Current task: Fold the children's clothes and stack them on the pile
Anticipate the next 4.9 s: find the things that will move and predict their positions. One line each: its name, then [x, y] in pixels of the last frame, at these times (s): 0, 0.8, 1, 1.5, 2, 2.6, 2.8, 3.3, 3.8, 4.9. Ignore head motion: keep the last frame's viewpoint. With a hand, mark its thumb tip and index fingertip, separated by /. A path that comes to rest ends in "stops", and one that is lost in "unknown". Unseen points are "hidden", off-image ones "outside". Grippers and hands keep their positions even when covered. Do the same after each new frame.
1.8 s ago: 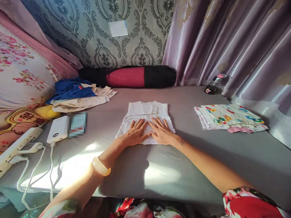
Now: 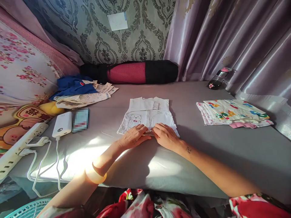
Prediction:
white children's shirt with bear print: [148, 116] [149, 118] [149, 118] [149, 118] [149, 113] [148, 104] stops
left hand: [150, 137]/[147, 134] [123, 126]/[122, 123] [122, 122]/[126, 121] [119, 128]/[126, 124] [124, 119]/[132, 114] [131, 103]/[134, 100] [133, 102]/[134, 101] [129, 101]/[129, 99] [130, 108]/[127, 112] [146, 106]/[147, 102]
right hand: [154, 131]/[154, 135] [174, 127]/[172, 124] [177, 126]/[170, 124] [178, 128]/[165, 125] [174, 121]/[163, 115] [171, 106]/[164, 100] [169, 102]/[165, 101] [173, 98]/[171, 102] [169, 112]/[171, 114] [152, 106]/[150, 101]

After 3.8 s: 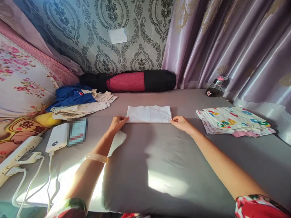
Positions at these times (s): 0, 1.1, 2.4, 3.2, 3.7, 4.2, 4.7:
left hand: [129, 117]/[126, 122] [145, 116]/[147, 111] [147, 115]/[148, 110] [145, 113]/[146, 109] [146, 112]/[143, 108] [142, 114]/[141, 109] [139, 112]/[138, 109]
right hand: [169, 121]/[171, 123] [151, 116]/[149, 110] [150, 114]/[148, 108] [149, 114]/[148, 108] [151, 113]/[151, 108] [153, 114]/[153, 108] [156, 113]/[155, 107]

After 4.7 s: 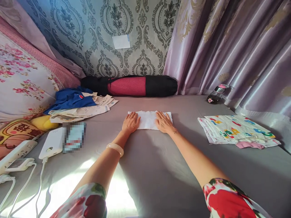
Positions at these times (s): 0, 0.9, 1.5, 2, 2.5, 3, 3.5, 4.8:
left hand: [140, 118]/[138, 114] [136, 117]/[132, 112] [136, 119]/[132, 114] [145, 119]/[142, 115] [145, 119]/[143, 115] [147, 120]/[147, 115] [141, 120]/[140, 116] [125, 120]/[127, 116]
right hand: [156, 120]/[156, 113] [162, 117]/[165, 113] [161, 119]/[166, 114] [154, 119]/[156, 114] [154, 119]/[156, 114] [150, 119]/[149, 114] [150, 118]/[148, 115] [136, 118]/[139, 112]

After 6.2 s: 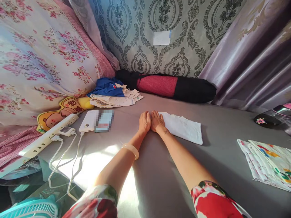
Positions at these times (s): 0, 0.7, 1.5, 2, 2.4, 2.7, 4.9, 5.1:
left hand: [147, 113]/[150, 112] [159, 121]/[160, 116] [163, 125]/[162, 119] [163, 125]/[162, 119] [163, 125]/[161, 118] [163, 125]/[161, 118] [159, 114]/[159, 113] [159, 114]/[161, 114]
right hand: [151, 118]/[152, 113] [165, 119]/[164, 114] [172, 120]/[172, 115] [172, 122]/[172, 117] [180, 124]/[180, 120] [180, 125]/[180, 120] [190, 124]/[189, 122] [192, 123]/[190, 121]

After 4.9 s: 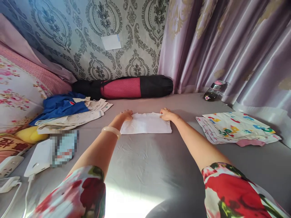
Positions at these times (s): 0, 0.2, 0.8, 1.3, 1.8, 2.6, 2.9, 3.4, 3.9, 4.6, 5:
white children's shirt with bear print: [146, 124] [146, 123] [146, 117] [148, 121] [148, 138] stops
left hand: [131, 117]/[132, 116] [131, 117]/[133, 116] [127, 112]/[128, 113] [125, 120]/[130, 117] [123, 144]/[132, 142] [148, 135]/[149, 126] [148, 136]/[148, 127] [145, 134]/[144, 126] [145, 135]/[145, 127] [144, 135]/[140, 127] [140, 134]/[138, 127]
right hand: [160, 117]/[160, 115] [161, 116]/[160, 114] [165, 109]/[162, 108] [171, 118]/[166, 117] [174, 142]/[168, 142] [151, 135]/[149, 126] [152, 135]/[149, 127] [149, 134]/[146, 125] [149, 134]/[145, 127] [151, 134]/[150, 126] [156, 132]/[156, 124]

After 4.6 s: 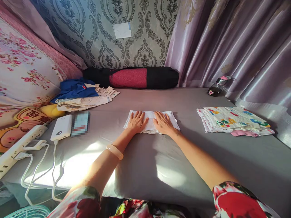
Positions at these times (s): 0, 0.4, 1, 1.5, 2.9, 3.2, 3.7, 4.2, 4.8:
left hand: [148, 119]/[145, 114] [145, 118]/[142, 113] [144, 119]/[142, 114] [138, 118]/[136, 112] [135, 120]/[138, 115] [133, 119]/[135, 114] [129, 117]/[131, 114] [128, 117]/[130, 114] [126, 117]/[130, 114]
right hand: [154, 119]/[154, 113] [159, 117]/[159, 111] [160, 118]/[160, 113] [166, 118]/[166, 112] [151, 118]/[151, 112] [149, 119]/[149, 113] [143, 118]/[143, 112] [140, 119]/[142, 113] [133, 119]/[135, 113]

